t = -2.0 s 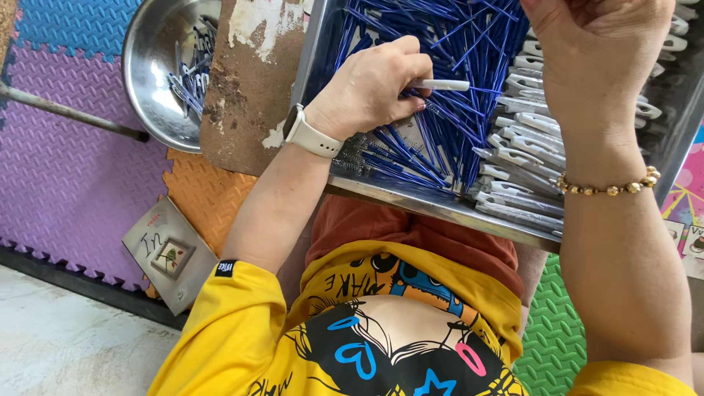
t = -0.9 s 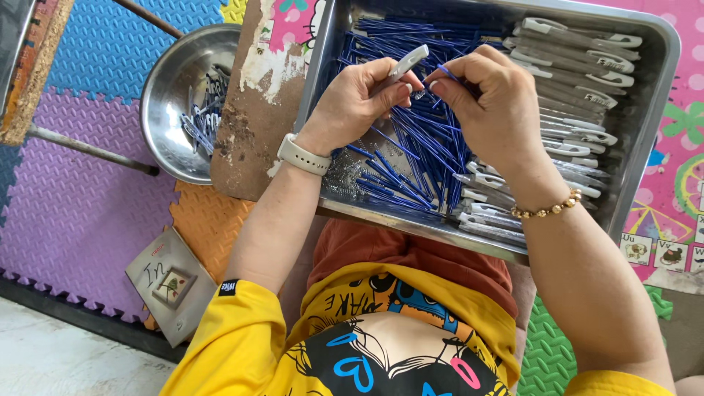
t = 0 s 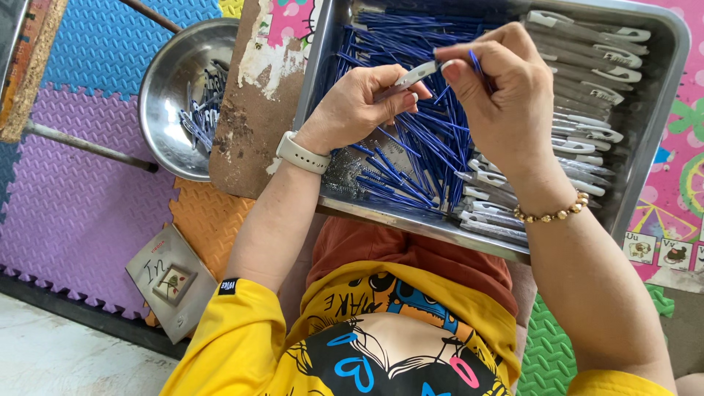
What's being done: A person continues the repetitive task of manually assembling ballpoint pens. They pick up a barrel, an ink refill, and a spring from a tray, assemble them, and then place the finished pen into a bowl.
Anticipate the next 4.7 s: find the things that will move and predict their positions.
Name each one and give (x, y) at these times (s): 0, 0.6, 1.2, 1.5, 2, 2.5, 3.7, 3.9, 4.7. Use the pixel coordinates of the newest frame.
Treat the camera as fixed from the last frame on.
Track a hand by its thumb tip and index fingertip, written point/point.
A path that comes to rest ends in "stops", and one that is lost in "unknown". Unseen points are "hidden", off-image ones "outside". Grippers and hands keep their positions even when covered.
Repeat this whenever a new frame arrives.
grey pen barrel with white clip: (404, 81) (407, 89) (399, 69) (386, 54) (385, 51) (386, 51) (406, 78) stops
thin blue ink refill: (479, 68) (515, 50) hidden hidden hidden hidden hidden hidden hidden
blue pen plunger: hidden hidden hidden hidden (456, 47) (431, 68) (479, 43) (475, 47) (452, 60)
left hand: (420, 100)/(428, 100) (419, 108)/(432, 104) (412, 92)/(427, 78) (405, 74)/(419, 64) (402, 65)/(411, 59) (402, 69)/(410, 62) (420, 96)/(432, 80) (421, 98)/(433, 82) (419, 92)/(426, 68)
right hand: (445, 59)/(440, 52) (560, 33)/(506, 10) (465, 53)/(465, 19) (436, 110)/(460, 94) (478, 51)/(484, 58) (455, 68)/(462, 77) (490, 32)/(524, 27) (481, 37)/(516, 32) (461, 45)/(481, 50)

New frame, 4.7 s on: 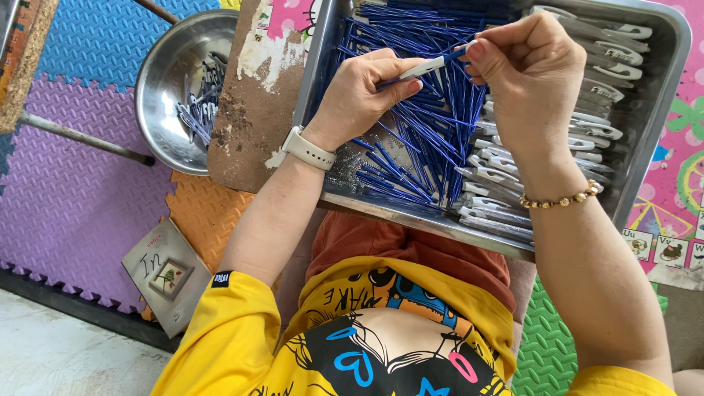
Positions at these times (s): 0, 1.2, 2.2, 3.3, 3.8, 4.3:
grey pen barrel with white clip: (408, 75) (439, 59) (431, 67) (431, 71) (416, 45) (207, 3)
blue pen plunger: (455, 54) hidden hidden hidden (446, 13) hidden
left hand: (422, 86)/(429, 61) (417, 82)/(431, 57) (416, 74)/(432, 85) (418, 82)/(440, 87) (408, 55)/(414, 63) (218, 31)/outside
right hand: (466, 38)/(486, 44) (481, 24)/(485, 34) (461, 38)/(462, 40) (464, 39)/(466, 42) (498, 111)/(508, 106) (488, 110)/(492, 109)

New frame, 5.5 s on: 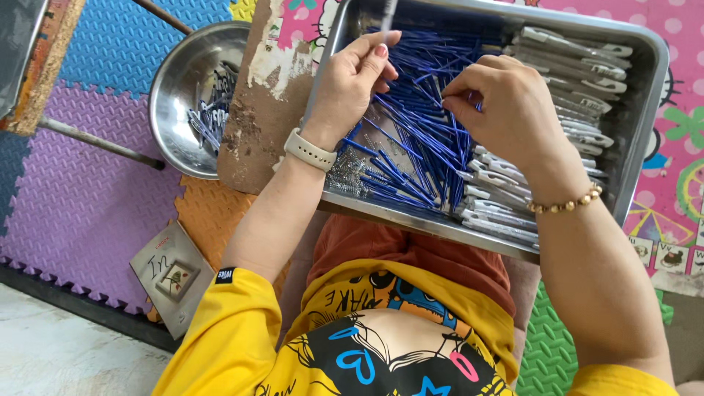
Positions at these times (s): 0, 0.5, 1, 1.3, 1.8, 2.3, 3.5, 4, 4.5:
grey pen barrel with white clip: (386, 24) (411, 53) (415, 55) (434, 66) (438, 71) (434, 69) (419, 49) (422, 58) (432, 81)
thin blue ink refill: hidden hidden hidden (498, 90) (494, 41) (508, 83) (472, 40) (491, 48) hidden
left hand: (385, 49)/(400, 37) (408, 70)/(417, 51) (410, 72)/(418, 51) (423, 86)/(435, 64) (424, 94)/(438, 68) (423, 91)/(435, 64) (412, 71)/(420, 46) (416, 77)/(425, 52) (425, 91)/(439, 73)
right hand: (445, 101)/(447, 98) (402, 152)/(403, 149) (412, 181)/(414, 176) (464, 65)/(466, 33) (479, 42)/(497, 38) (472, 50)/(468, 39) (488, 66)/(474, 39) (513, 54)/(482, 39) (479, 60)/(447, 41)

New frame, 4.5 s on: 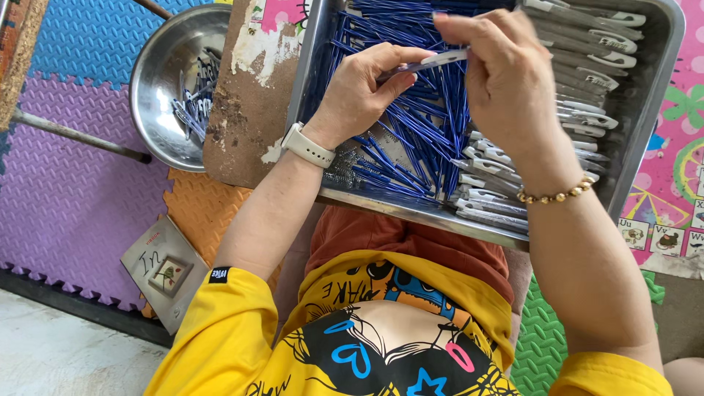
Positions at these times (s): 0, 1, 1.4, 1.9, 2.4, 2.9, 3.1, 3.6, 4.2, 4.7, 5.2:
grey pen barrel with white clip: (424, 64) (406, 31) (421, 55) (424, 55) (430, 52) (431, 53) (430, 54) (427, 57) (431, 59) (426, 63) (427, 63)
blue pen plunger: hidden hidden (504, 7) (496, 14) (471, 31) hidden hidden hidden hidden hidden hidden
left hand: (416, 75)/(431, 55) (400, 53)/(409, 29) (415, 75)/(428, 47) (415, 75)/(428, 48) (417, 74)/(430, 46) (416, 77)/(428, 49) (416, 78)/(428, 50) (413, 70)/(428, 60) (416, 76)/(434, 56) (412, 80)/(428, 65) (410, 78)/(428, 63)
right hand: (473, 40)/(439, 20) (435, 101)/(421, 78) (504, 2)/outside (492, 12)/outside (467, 27)/(480, 31) (465, 30)/(473, 31) (463, 33)/(473, 34) (458, 36)/(467, 34) (464, 32)/(470, 30) (459, 36)/(461, 32) (464, 35)/(466, 35)

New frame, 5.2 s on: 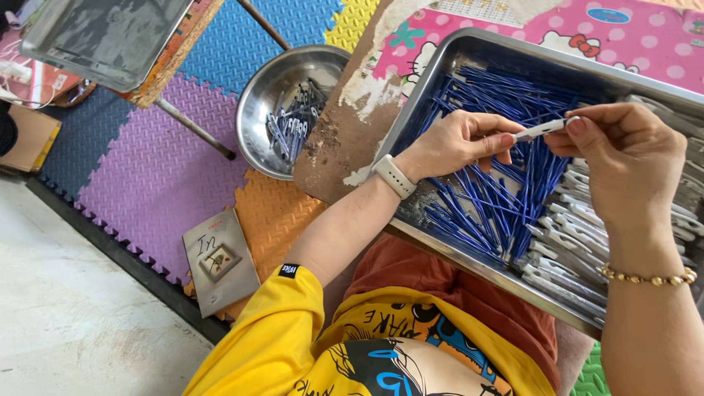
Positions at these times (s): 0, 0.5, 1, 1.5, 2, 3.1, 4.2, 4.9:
grey pen barrel with white clip: (527, 134) (486, 77) (298, 95) hidden hidden hidden hidden hidden
grey pen barrel with white clip: hidden hidden hidden hidden (644, 87) (507, 94) (511, 96) hidden
left hand: (509, 144)/(527, 134) (466, 100)/(483, 76) (293, 104)/(293, 89) (400, 82)/(398, 82) (536, 124)/(509, 133) (501, 105)/(503, 96) (504, 108)/(506, 102) (503, 110)/(485, 120)
right hand: (570, 118)/(572, 118) (605, 117)/(614, 110) (629, 140)/(642, 123) (629, 136)/(643, 121) (641, 96)/(656, 96) (514, 166)/(516, 165) (524, 167)/(533, 161) (485, 198)/(497, 187)

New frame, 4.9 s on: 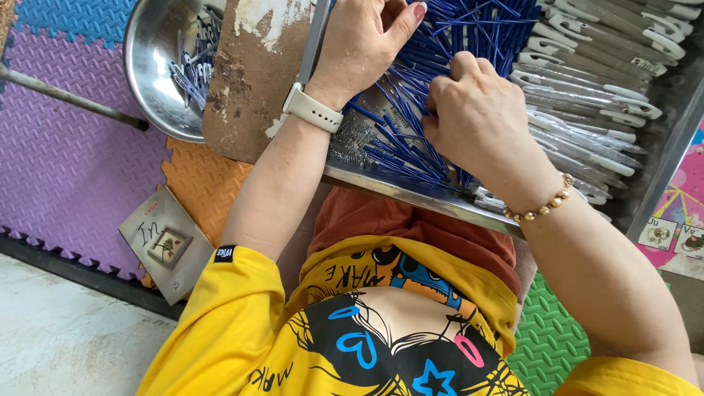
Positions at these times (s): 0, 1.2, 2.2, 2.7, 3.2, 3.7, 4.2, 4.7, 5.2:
grey pen barrel with white clip: hidden (464, 9) (453, 23) (456, 35) outside outside outside outside (450, 2)
thin blue ink refill: hidden outside (498, 7) (494, 4) outside (469, 58) hidden hidden hidden
left hand: (424, 7)/(407, 24) (442, 37)/(451, 26) (437, 31)/(450, 18) (442, 42)/(454, 31) (435, 25)/(448, 5) (424, 3)/outside (426, 4)/outside (429, 8)/outside (434, 24)/(444, 7)
right hand: (423, 121)/(435, 106) (500, 3)/outside (511, 11)/(523, 13) (505, 5)/(517, 15) outside (465, 64)/(444, 56) (447, 103)/(464, 81) outside outside

